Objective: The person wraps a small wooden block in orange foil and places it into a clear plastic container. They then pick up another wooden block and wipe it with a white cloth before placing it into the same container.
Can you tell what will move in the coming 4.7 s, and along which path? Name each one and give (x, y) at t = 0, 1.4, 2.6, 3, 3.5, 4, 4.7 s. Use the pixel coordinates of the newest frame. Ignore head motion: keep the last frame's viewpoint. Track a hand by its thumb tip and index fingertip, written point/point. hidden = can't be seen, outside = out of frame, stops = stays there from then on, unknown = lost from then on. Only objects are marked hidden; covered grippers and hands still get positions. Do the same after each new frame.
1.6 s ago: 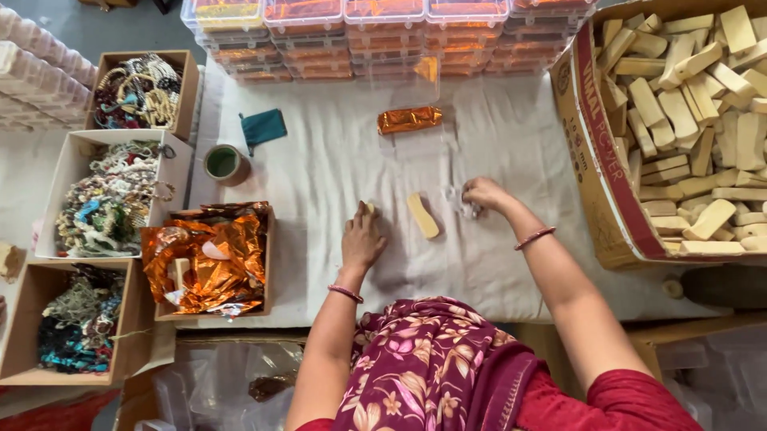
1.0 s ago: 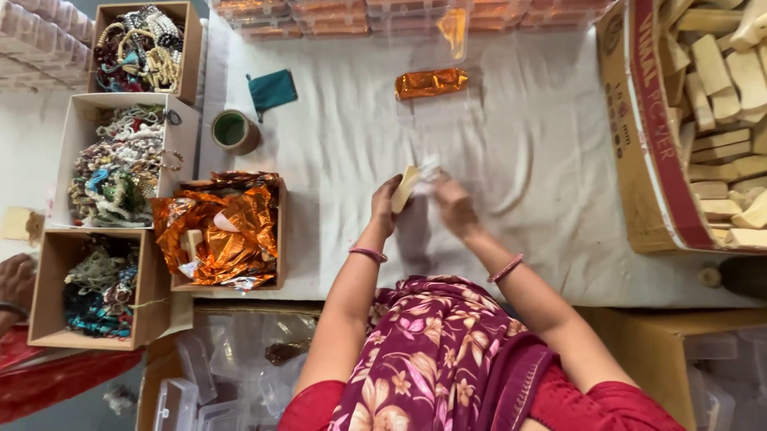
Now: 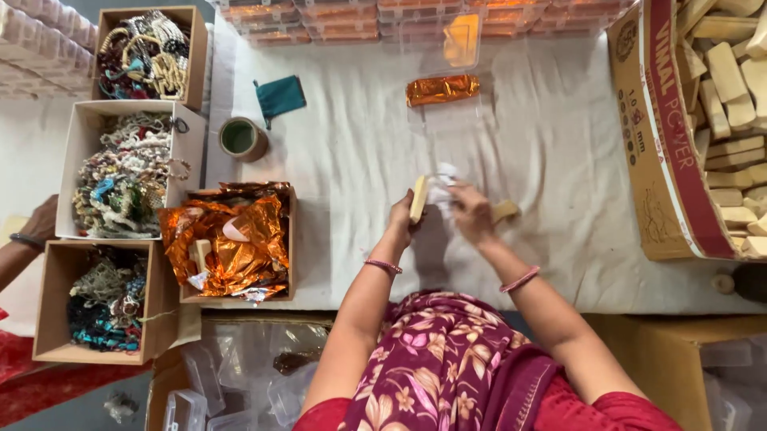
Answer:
pale wooden block: (418, 199) (428, 213) (425, 215) (424, 209) (433, 200) (425, 215) (422, 209)
white wiping cloth: (442, 189) (427, 193) (429, 196) (436, 187) (421, 207) (436, 194) (439, 185)
right hand: (455, 204)/(446, 188) (429, 190)/(438, 180) (429, 208)/(422, 191) (433, 203)/(427, 185) (430, 218)/(420, 205) (427, 215)/(417, 200) (444, 205)/(424, 194)

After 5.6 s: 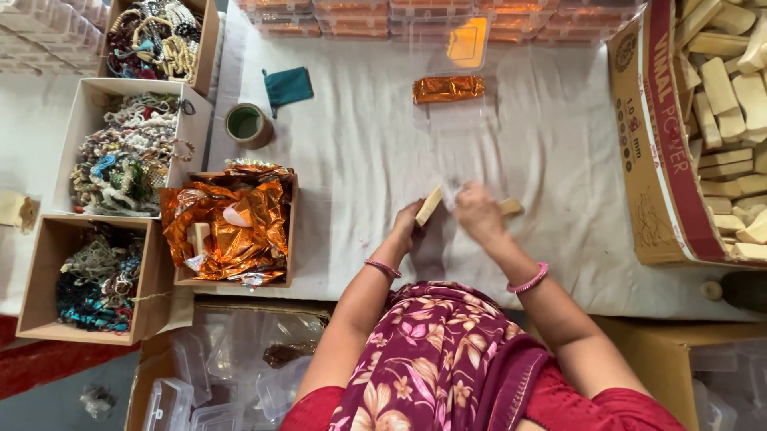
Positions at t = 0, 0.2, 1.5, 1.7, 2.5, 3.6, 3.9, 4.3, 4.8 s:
pale wooden block: (428, 206) (427, 212) (426, 194) (426, 190) (435, 196) (445, 185) (431, 197) (436, 209) (431, 194)
white wiping cloth: (453, 192) (432, 193) (441, 192) (445, 191) (455, 156) (435, 196) (445, 172) (452, 180) (502, 197)
left hand: (421, 199)/(429, 210) (424, 201)/(431, 211) (431, 203)/(427, 198) (417, 172)/(411, 164) (435, 179)/(449, 177) (426, 185)/(445, 180) (425, 176)/(437, 172) (440, 184)/(449, 186) (428, 193)/(422, 182)
right hand: (458, 205)/(458, 201) (428, 202)/(425, 194) (437, 198)/(437, 181) (446, 186)/(444, 176) (447, 170)/(444, 163) (415, 230)/(410, 204) (443, 192)/(446, 176) (450, 200)/(457, 179) (505, 220)/(489, 206)

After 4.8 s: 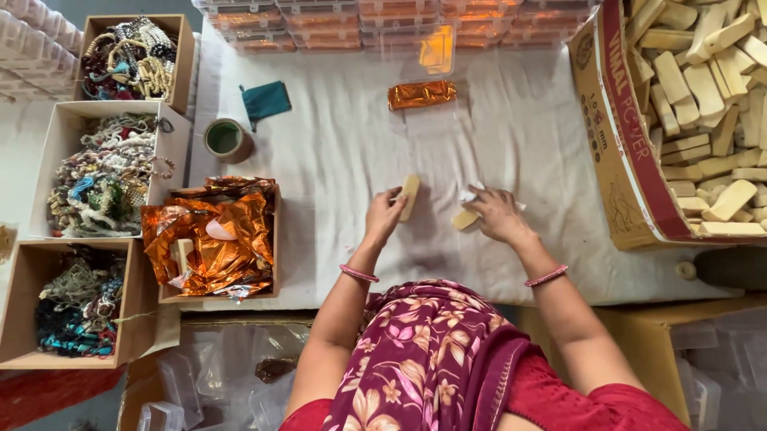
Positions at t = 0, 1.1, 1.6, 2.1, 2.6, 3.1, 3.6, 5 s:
pale wooden block: (409, 198) hidden (404, 196) (404, 196) (404, 190) (413, 194) (423, 198) (424, 205)
pale wooden block: (470, 217) (417, 202) (429, 217) (429, 211) (427, 203) (431, 201) stops
white wiping cloth: (477, 195) (419, 179) (445, 176) (455, 173) (442, 174) (436, 176) (461, 166) (455, 173)
left hand: (405, 197)/(400, 187) (391, 179)/(431, 176) (430, 198)/(440, 206) (425, 196)/(434, 201) (415, 200)/(418, 186) (423, 189)/(432, 189) (414, 187)/(424, 180) (423, 192)/(433, 182)
right hand: (482, 217)/(465, 204) (409, 202)/(409, 179) (437, 195)/(439, 180) (448, 178)/(445, 174) (433, 185)/(432, 172) (426, 189)/(425, 172) (454, 168)/(451, 161) (452, 176)/(453, 162)

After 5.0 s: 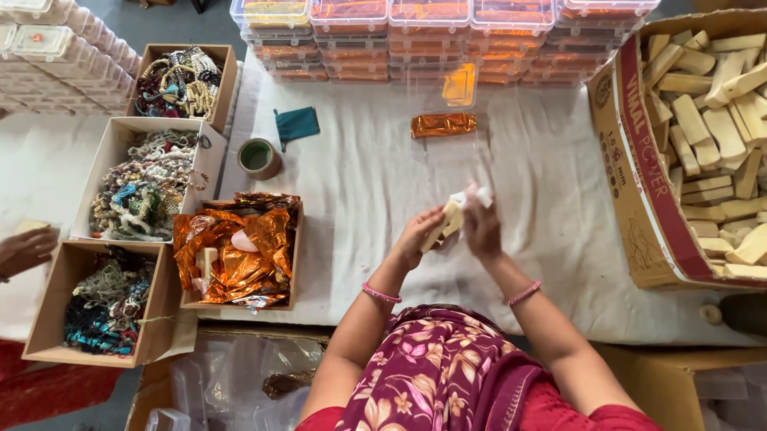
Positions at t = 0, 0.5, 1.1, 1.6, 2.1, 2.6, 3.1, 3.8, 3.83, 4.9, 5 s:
pale wooden block: (440, 226) (433, 229) (425, 220) (420, 215) (418, 219) (416, 224) (416, 224) (422, 217) (428, 217) (440, 227) (441, 227)
pale wooden block: (451, 225) hidden hidden (445, 234) (440, 204) (437, 237) (443, 233) (431, 237) (430, 240) (446, 233) (447, 232)
white wiping cloth: (472, 199) (460, 218) (442, 217) (469, 223) (437, 218) (454, 210) (459, 202) (451, 223) (442, 227) (459, 204) (473, 199)
left hand: (440, 214)/(450, 206) (433, 212)/(441, 210) (440, 214)/(452, 213) (423, 220)/(413, 207) (424, 202)/(442, 200) (438, 215)/(452, 216) (441, 218)/(451, 215) (424, 218)/(421, 204) (426, 217)/(428, 205) (440, 217)/(452, 221) (446, 222)/(453, 221)
right hand: (469, 201)/(470, 188) (444, 226)/(446, 213) (427, 244)/(424, 218) (452, 247)/(445, 217) (426, 233)/(426, 203) (433, 231)/(437, 207) (443, 214)/(447, 194) (452, 225)/(450, 205) (445, 227)/(444, 205) (439, 225)/(437, 209) (463, 199)/(460, 197)

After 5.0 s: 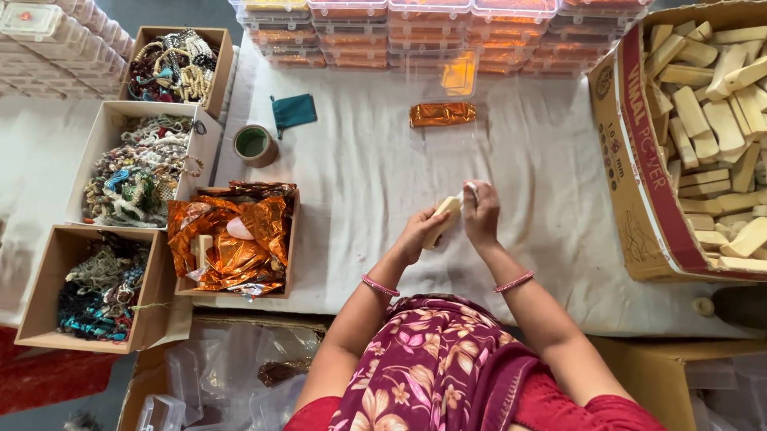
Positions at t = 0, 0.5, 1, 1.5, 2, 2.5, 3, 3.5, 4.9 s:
pale wooden block: (440, 219) (433, 224) (427, 229) (416, 220) (425, 237) stops
pale wooden block: (446, 224) (440, 229) (435, 234) (431, 226) (433, 245) (431, 245) (428, 245) (425, 244) (432, 244)
white wiping cloth: (472, 190) (442, 210) (450, 195) (443, 218) (438, 208) (416, 221) (438, 220) (461, 205) (459, 210)
left hand: (445, 213)/(452, 213) (438, 213)/(447, 220) (429, 219)/(436, 218) (406, 209)/(423, 208) (423, 221)/(435, 215) (412, 218)/(430, 217) (424, 229)/(435, 226) (418, 217)/(425, 209) (423, 223)/(428, 212)
right hand: (463, 190)/(459, 188) (437, 210)/(442, 198) (437, 200)/(438, 186) (431, 216)/(438, 206) (427, 218)/(435, 191) (406, 242)/(407, 211) (413, 248)/(413, 215) (418, 237)/(425, 205) (431, 226)/(440, 203)

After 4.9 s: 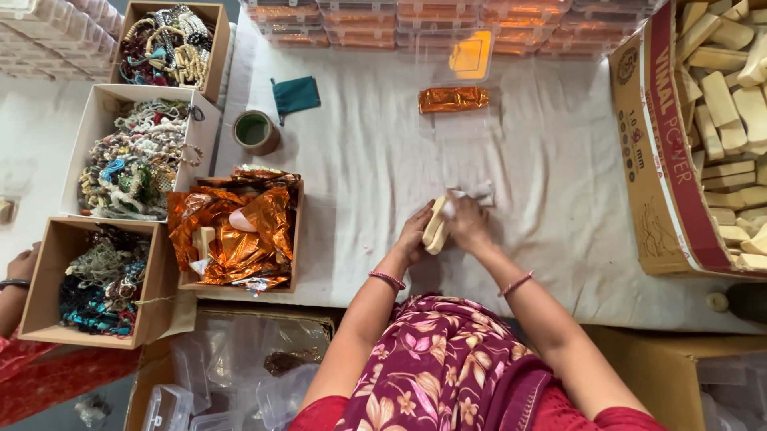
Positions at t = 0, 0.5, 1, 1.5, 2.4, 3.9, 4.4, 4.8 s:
pale wooden block: (434, 221) (436, 223) (434, 217) (432, 210) (437, 194) hidden hidden (442, 209)
pale wooden block: (440, 232) (444, 233) (455, 214) (468, 193) (443, 209) hidden hidden hidden
white wiping cloth: (469, 198) (455, 199) (436, 222) (465, 211) (464, 178) (445, 184) (438, 197) (469, 168)
left hand: (431, 211)/(436, 199) (434, 211)/(439, 201) (435, 207)/(444, 204) (425, 201)/(427, 192) (435, 186)/(435, 173) (441, 183)/(445, 167) (422, 182)/(441, 180) (443, 188)/(447, 174)
right hand: (439, 214)/(448, 190) (454, 202)/(456, 186) (434, 231)/(433, 203) (460, 221)/(458, 196) (463, 179)/(467, 161) (445, 193)/(449, 166) (439, 216)/(439, 192) (473, 184)/(471, 158)

